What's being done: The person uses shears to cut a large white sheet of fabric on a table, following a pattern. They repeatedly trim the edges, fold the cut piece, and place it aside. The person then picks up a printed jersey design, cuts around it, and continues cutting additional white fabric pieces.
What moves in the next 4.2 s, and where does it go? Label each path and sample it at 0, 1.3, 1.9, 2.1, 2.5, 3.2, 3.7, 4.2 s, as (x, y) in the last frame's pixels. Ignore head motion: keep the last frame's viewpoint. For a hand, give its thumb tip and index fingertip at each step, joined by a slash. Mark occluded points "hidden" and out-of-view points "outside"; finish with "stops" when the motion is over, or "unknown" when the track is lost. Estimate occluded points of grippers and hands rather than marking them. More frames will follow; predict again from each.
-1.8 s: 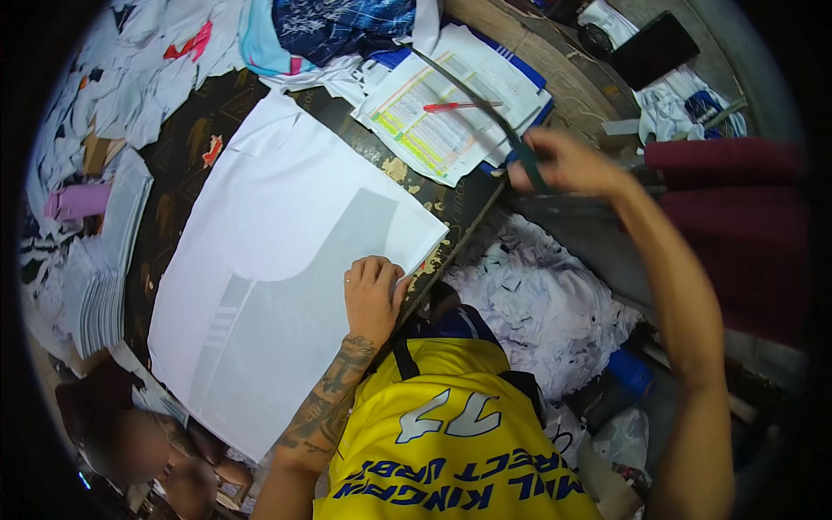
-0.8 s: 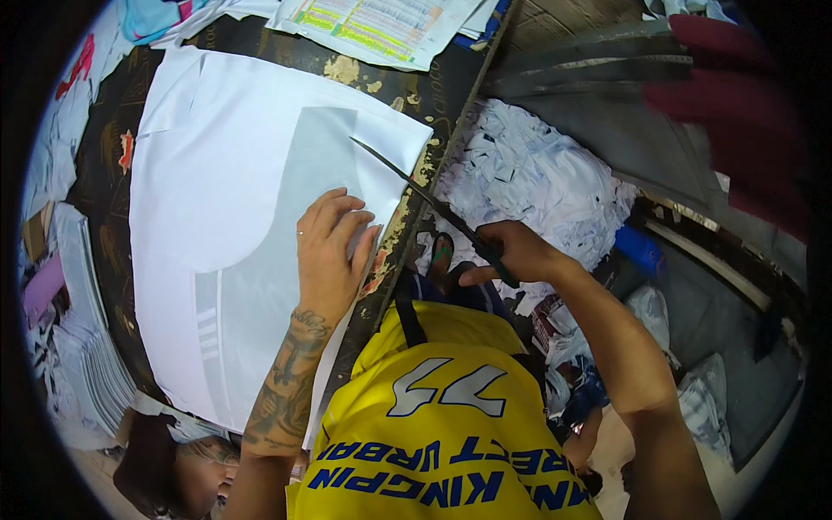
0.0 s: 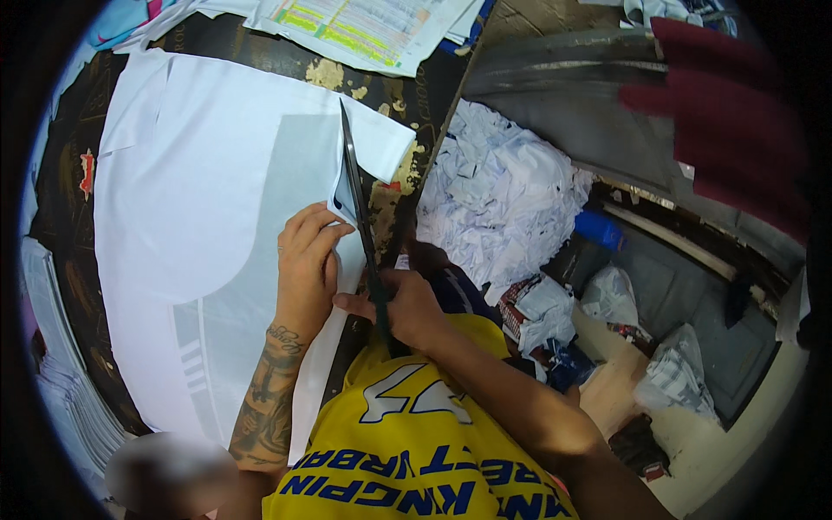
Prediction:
large green-handled shears: (367, 240) (408, 130) (335, 32) (321, 42) (323, 53) (309, 70) (319, 124) (320, 214)
white fabric panel with grey pattern: (227, 247) (224, 274) (241, 290) (249, 280) (252, 278) (259, 272) (246, 295) (236, 311)
left hand: (327, 250)/(347, 230) (369, 209)/(360, 173) (402, 140)/(359, 128) (398, 137)/(354, 125) (396, 136)/(354, 125) (397, 132)/(354, 123) (401, 141)/(359, 130) (380, 301)/(373, 291)
right hand: (341, 303)/(367, 305) (455, 185)/(493, 156) outside (397, 1)/outside (403, 8)/outside (384, 47)/(356, 5) (393, 119)/(373, 56) (382, 262)/(395, 196)

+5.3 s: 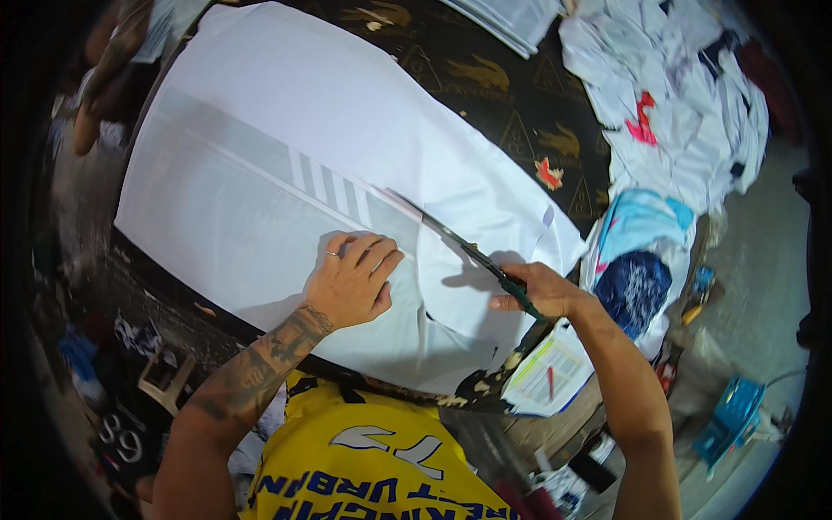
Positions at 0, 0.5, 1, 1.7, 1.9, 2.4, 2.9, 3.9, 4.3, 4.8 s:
large green-handled shears: (478, 256) (447, 226) (396, 197) (395, 196) (355, 170) (287, 124) (237, 92) (390, 404) (345, 410) (352, 363)
white fabric panel with grey pattern: (299, 221) (290, 217) (261, 197) (251, 197) (250, 197) (248, 191) (238, 193) (327, 262) (351, 282) (359, 287)
large white fabric offcut: hidden hidden hidden hidden hidden hidden (245, 45) outside hidden hidden
left hand: (383, 284)/(397, 253) (387, 290)/(399, 260) (398, 301)/(408, 266) (403, 302)/(413, 271) (402, 299)/(412, 268) (410, 312)/(419, 274) (403, 294)/(411, 264) (468, 334)/(483, 332) (389, 360)/(395, 354) (390, 338)/(404, 331)
right hand: (490, 311)/(511, 296) (463, 284)/(501, 270) (406, 258)/(452, 246) (399, 258)/(447, 244) (360, 231)/(410, 216) (285, 177)/(345, 157) (232, 138)/(280, 116) (355, 421)/(349, 434) (305, 424)/(306, 419) (308, 370)/(308, 366)

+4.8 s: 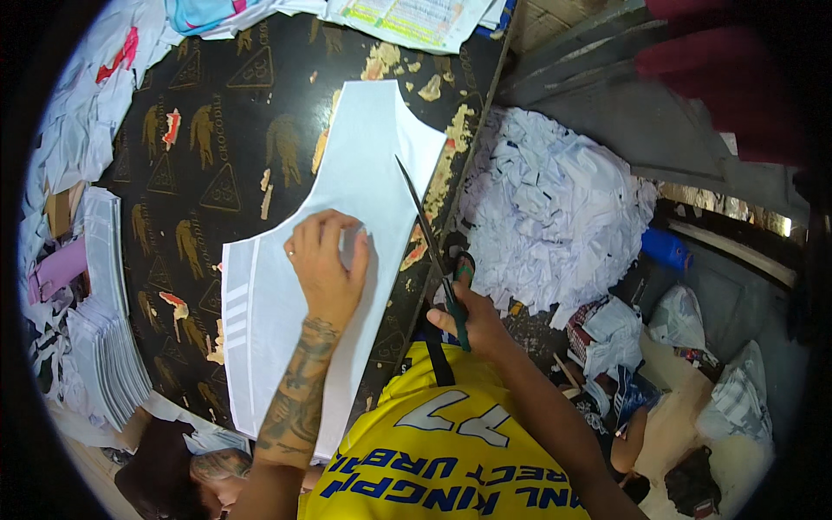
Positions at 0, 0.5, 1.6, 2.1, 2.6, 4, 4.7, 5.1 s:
large green-handled shears: (435, 253) (429, 259) (412, 183) (411, 34) (361, 62) (471, 147) (461, 159) (436, 170)
white fabric panel with grey pattern: (312, 279) (330, 271) (316, 271) (312, 313) (299, 299) (306, 332) (311, 324) (314, 323)
left hand: (364, 238)/(353, 222) (366, 251)/(347, 223) (363, 257)/(350, 229) (557, 213)/(544, 182) (278, 390)/(263, 422) (449, 221)/(428, 214) (453, 225)/(429, 214) (459, 225)/(433, 214)
right hand: (426, 317)/(443, 302) (414, 316)/(441, 325) (384, 235)/(415, 261) (458, 88)/(468, 77) (406, 98)/(443, 80) (530, 156)/(522, 129) (517, 183)/(531, 145) (493, 195)/(504, 159)

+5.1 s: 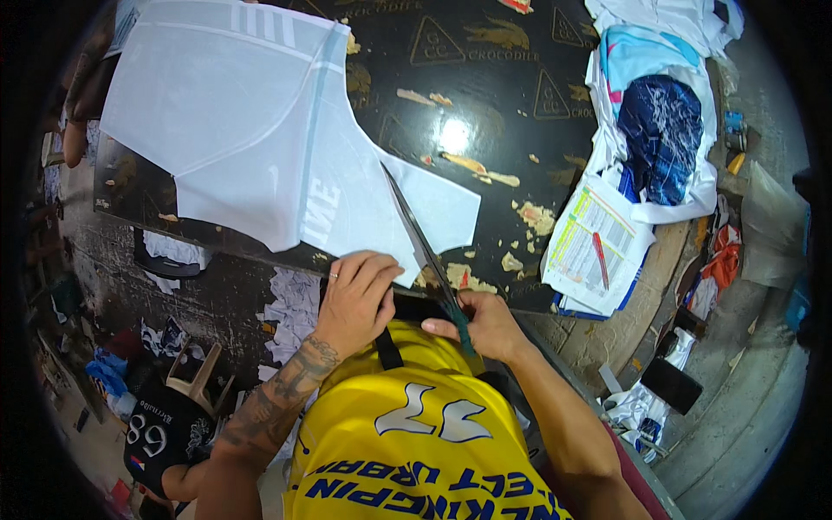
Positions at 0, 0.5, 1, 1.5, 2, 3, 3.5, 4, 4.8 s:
large green-handled shears: (435, 266) (432, 244) (509, 232) (531, 243) (494, 227) (385, 199) (377, 191) (349, 167) (329, 112)
white fabric panel with grey pattern: (266, 143) (258, 132) (254, 129) (255, 131) (254, 134) (220, 103) (221, 95) (223, 96) (219, 87)
left hand: (386, 295)/(396, 271) (395, 285)/(406, 254) (422, 272)/(435, 231) (427, 256)/(426, 207) (421, 253)/(422, 206) (348, 195)/(354, 175) (343, 198)/(350, 178) (309, 194)/(325, 181) (297, 207)/(316, 188)
right hand: (423, 325)/(451, 326) (426, 301)/(457, 309) (528, 277)/(548, 265) (556, 290)/(575, 277) (504, 272)/(522, 261) (394, 279)/(421, 282) (369, 271)/(406, 282) (336, 251)/(369, 263) (300, 198)/(333, 224)

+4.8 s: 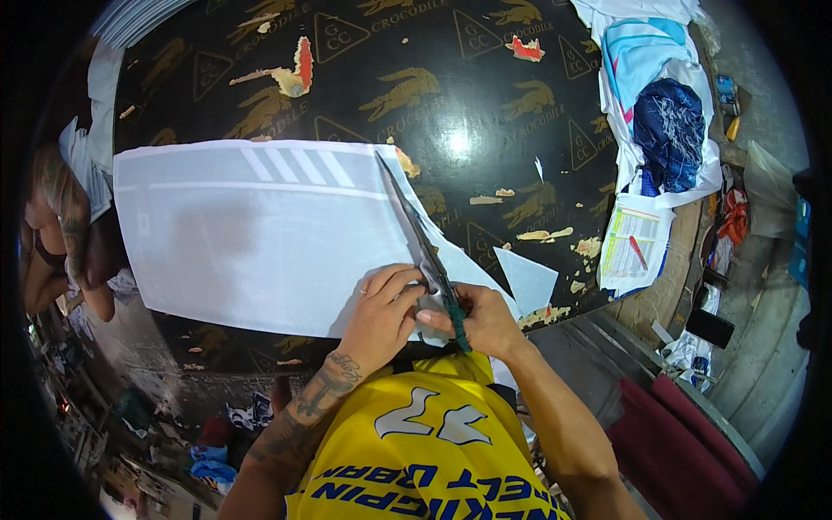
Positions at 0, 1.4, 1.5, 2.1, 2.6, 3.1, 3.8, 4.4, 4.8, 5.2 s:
large green-handled shears: (429, 253) (630, 234) stops
white fabric panel with grey pattern: (273, 234) (268, 212) (281, 218) (276, 213) (276, 213) (281, 244) (262, 225) (238, 249) (167, 172) hidden
small pointed white fabric piece: (526, 279) (517, 278) (508, 277) (487, 332) (274, 275) (295, 288) hidden hidden hidden hidden
left hand: (411, 315)/(421, 295) (326, 271)/(302, 275) (381, 279)/(360, 275) (492, 352)/(486, 293) (286, 294)/(264, 298) (488, 346)/(481, 342) (346, 347)/(327, 347) (174, 297)/(164, 300) (116, 218)/(114, 211) unknown
right hand: (420, 316)/(440, 312) (525, 263)/(525, 238) (487, 241)/(488, 223) (471, 301)/(478, 288) (300, 207)/(294, 158) (544, 264)/(539, 242) (391, 187)/(420, 196) (238, 148)/(249, 135) (213, 79)/(218, 53) unknown

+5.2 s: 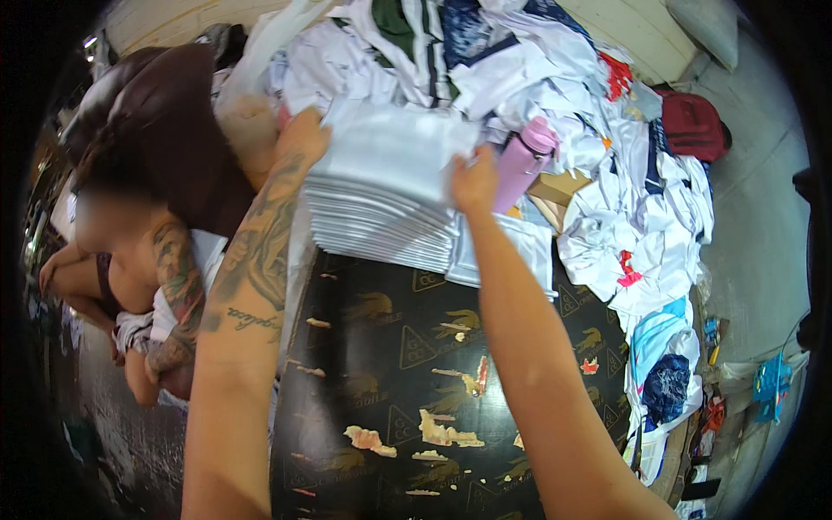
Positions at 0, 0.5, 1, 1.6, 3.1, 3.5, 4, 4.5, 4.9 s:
navy Phantom jersey print sheet: (643, 182) (643, 182) (663, 224) (678, 230) (490, 510) (434, 474) (452, 447) (470, 416) (472, 416)
left hand: (325, 126)/(318, 114) (486, 362)/(480, 329) (483, 369)/(470, 334) (488, 370)/(476, 339) unknown
right hand: (457, 149)/(475, 146) (636, 261)/(648, 259) (678, 219)/(686, 217) (701, 257)/(707, 261) (748, 435)/(757, 426) outside/(545, 488) (545, 461)/(568, 425) (559, 439)/(583, 407) (618, 483)/(632, 472)

